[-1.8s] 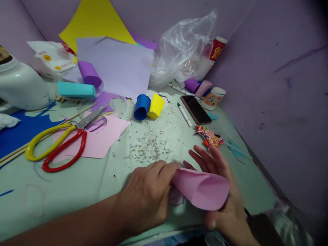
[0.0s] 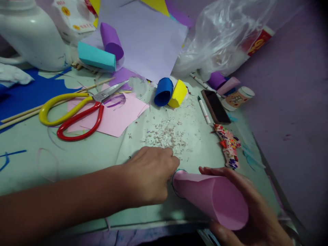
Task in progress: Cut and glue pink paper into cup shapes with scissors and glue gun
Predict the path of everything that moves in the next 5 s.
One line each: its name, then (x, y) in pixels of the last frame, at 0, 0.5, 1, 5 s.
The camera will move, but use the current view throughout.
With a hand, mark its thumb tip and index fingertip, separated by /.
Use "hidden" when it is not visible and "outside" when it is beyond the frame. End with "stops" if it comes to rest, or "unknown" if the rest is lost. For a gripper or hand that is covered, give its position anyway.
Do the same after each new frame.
left hand: (164, 177)/(169, 177) (169, 184)/(182, 178) (169, 177)/(174, 179) (211, 204)/(206, 219)
right hand: (207, 212)/(220, 171) (206, 213)/(225, 169) (211, 228)/(230, 170) (208, 202)/(220, 169)

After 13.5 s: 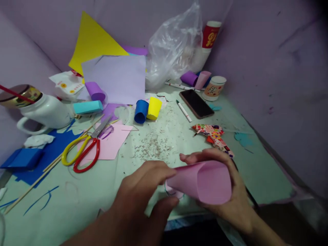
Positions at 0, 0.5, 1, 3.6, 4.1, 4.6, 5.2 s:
pink paper cone: (201, 182) (191, 184) (203, 195) hidden hidden (179, 193) (175, 189)
left hand: (169, 193)/(176, 177) (166, 191)/(173, 190) (185, 207)/(175, 159) (162, 209)/(165, 209) (162, 210)/(166, 207) (162, 209)/(168, 204) (140, 203)/(153, 197)
right hand: (192, 203)/(202, 157) outside/(204, 156) (212, 244)/(207, 155) unknown

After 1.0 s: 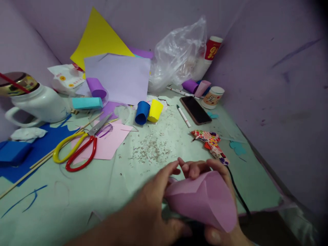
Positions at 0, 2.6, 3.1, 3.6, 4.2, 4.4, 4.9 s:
pink paper cone: (203, 200) hidden hidden (177, 197) (174, 193) (173, 195) (178, 193)
left hand: (184, 212)/(176, 163) (158, 213)/(161, 214) (159, 215)/(162, 212) (158, 213)/(165, 209) (137, 206)/(151, 201) (137, 201)/(147, 197) (141, 203)/(150, 201)

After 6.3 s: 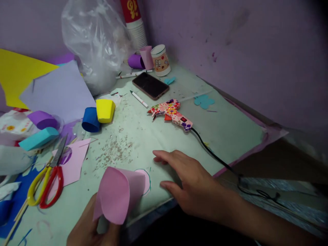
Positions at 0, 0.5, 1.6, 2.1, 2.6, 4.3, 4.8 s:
pink paper cone: (127, 192) (129, 192) (129, 192) (129, 192) (129, 192) (129, 192) (125, 185)
floral hot glue gun: (170, 112) (170, 112) (170, 112) (170, 112) hidden (172, 109) (201, 125)
right hand: (165, 183)/(154, 155) (157, 195)/(139, 157) unknown

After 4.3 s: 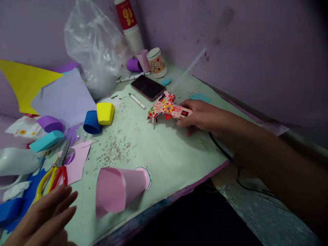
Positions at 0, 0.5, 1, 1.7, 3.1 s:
pink paper cone: (120, 189) (120, 183) (110, 194) (109, 193) (119, 182)
floral hot glue gun: (167, 109) (188, 123) (173, 172) (164, 172) (170, 148)
right hand: (175, 122)/(174, 118) (185, 143)/(177, 138) (177, 188)/(168, 188) (173, 184)/(163, 187) (171, 161)/(163, 156)

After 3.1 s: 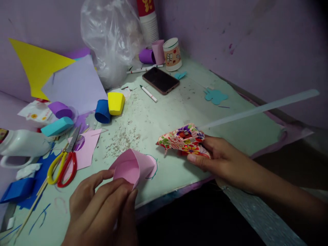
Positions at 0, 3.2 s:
pink paper cone: (132, 169) (126, 166)
left hand: (127, 192)/(133, 187) (97, 178)/(95, 172)

